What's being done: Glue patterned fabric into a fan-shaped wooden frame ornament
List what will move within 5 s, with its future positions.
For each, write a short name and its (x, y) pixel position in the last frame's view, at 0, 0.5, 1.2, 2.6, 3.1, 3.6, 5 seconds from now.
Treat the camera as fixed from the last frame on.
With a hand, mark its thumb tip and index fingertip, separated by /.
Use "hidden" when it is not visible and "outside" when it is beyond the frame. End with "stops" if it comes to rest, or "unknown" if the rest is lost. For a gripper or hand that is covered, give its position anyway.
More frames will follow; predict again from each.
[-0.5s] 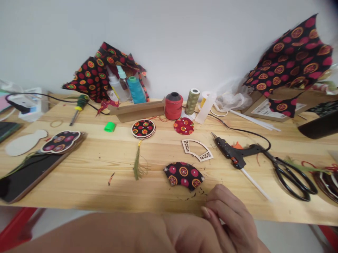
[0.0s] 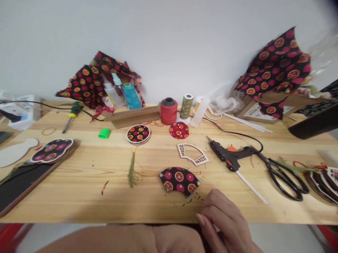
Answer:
black hot glue gun: (227, 155) (227, 155) (229, 149) (212, 170) (228, 153) (226, 146) (222, 161)
right hand: (202, 212)/(203, 228) (240, 164)/(229, 154) (242, 154)/(228, 145) (218, 180)/(206, 165) (226, 163)/(218, 152) (222, 160)/(214, 150) (212, 170)/(209, 162)

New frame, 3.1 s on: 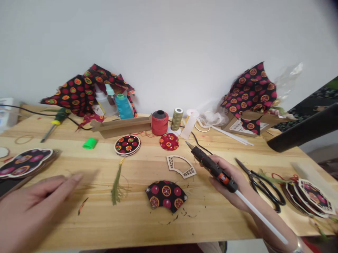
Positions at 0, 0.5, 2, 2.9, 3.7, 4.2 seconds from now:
black hot glue gun: (213, 168) (211, 161) (207, 176) (194, 190) (181, 198) (176, 198)
right hand: (212, 177)/(205, 166) (206, 175)/(200, 165) (197, 185)/(195, 177) (184, 197)/(186, 185) (170, 213)/(179, 204) (167, 207)/(178, 206)

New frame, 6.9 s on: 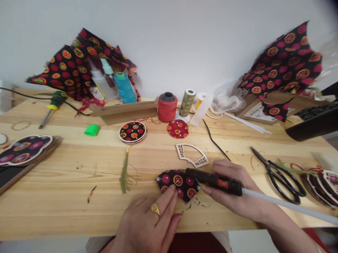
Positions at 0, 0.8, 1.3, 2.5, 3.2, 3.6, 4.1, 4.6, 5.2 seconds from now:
black hot glue gun: (213, 181) (213, 182) (212, 182) (242, 190) (243, 195) (242, 196) (243, 196) (241, 204) (234, 207)
left hand: (174, 213)/(178, 195) (174, 213)/(178, 195) (175, 213)/(178, 194) (171, 211)/(178, 193) (172, 211)/(177, 194) (172, 211)/(178, 194) (172, 210)/(178, 193) (171, 210)/(179, 193) (167, 212)/(179, 194)
right hand: (203, 186)/(218, 191) (202, 187)/(217, 193) (202, 188)/(217, 192) (236, 198)/(241, 199) (237, 202)/(249, 203) (235, 204)/(250, 205) (234, 202)/(249, 204) (233, 215)/(246, 214) (227, 217)/(242, 216)

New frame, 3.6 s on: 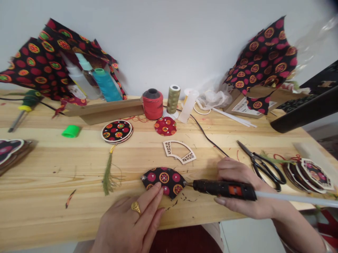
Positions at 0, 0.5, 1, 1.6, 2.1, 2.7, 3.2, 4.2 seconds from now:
black hot glue gun: (223, 189) (224, 189) (221, 197) (216, 200) (217, 201) (235, 195) (202, 211) (188, 210)
left hand: (156, 209)/(163, 191) (156, 208)/(163, 191) (155, 209)/(164, 191) (152, 210)/(164, 192) (152, 209)/(164, 191) (154, 207)/(164, 189) (127, 202)/(144, 186) (143, 198)/(151, 186)
right hand: (217, 197)/(231, 197) (216, 195)/(230, 196) (214, 208)/(226, 206) (208, 211)/(223, 208) (210, 213)/(225, 209) (227, 211)/(216, 201) (192, 220)/(193, 212) (182, 217)/(186, 213)

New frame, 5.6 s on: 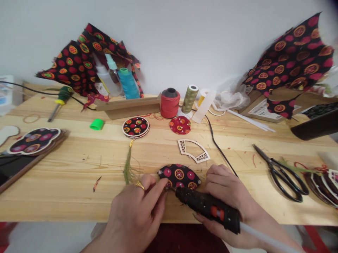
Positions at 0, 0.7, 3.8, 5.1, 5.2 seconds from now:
black hot glue gun: (208, 207) (206, 206) (227, 154) stops
fan-shaped wooden lattice frame: (193, 150) (193, 150) (189, 149) (184, 190) (184, 186)
left hand: (160, 191)/(168, 180) (161, 191)/(167, 180) (145, 185)/(146, 173) (165, 181)/(164, 182) (166, 180)/(165, 180)
right hand: (198, 212)/(208, 211) (196, 210)/(205, 209) (196, 155)/(197, 153) (209, 187)/(205, 190) (208, 189)/(203, 186)

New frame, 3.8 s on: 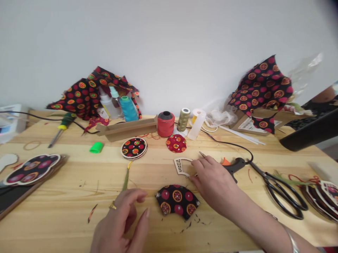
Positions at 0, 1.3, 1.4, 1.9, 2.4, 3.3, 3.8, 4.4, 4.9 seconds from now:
fan-shaped wooden lattice frame: (187, 168) (184, 214) (184, 210) (183, 203) (181, 202) (179, 198) stops
left hand: (144, 211)/(145, 198) (164, 206)/(163, 207) (165, 204)/(164, 204) (167, 210)/(167, 192) (167, 214)/(164, 193) (165, 209)/(162, 189) (165, 207)/(162, 190) stops
right hand: (194, 174)/(195, 172) (208, 209)/(204, 213) (207, 212)/(202, 209) (207, 208)/(198, 200) (195, 223)/(198, 193) (193, 215)/(193, 191) (191, 215)/(191, 193) stops

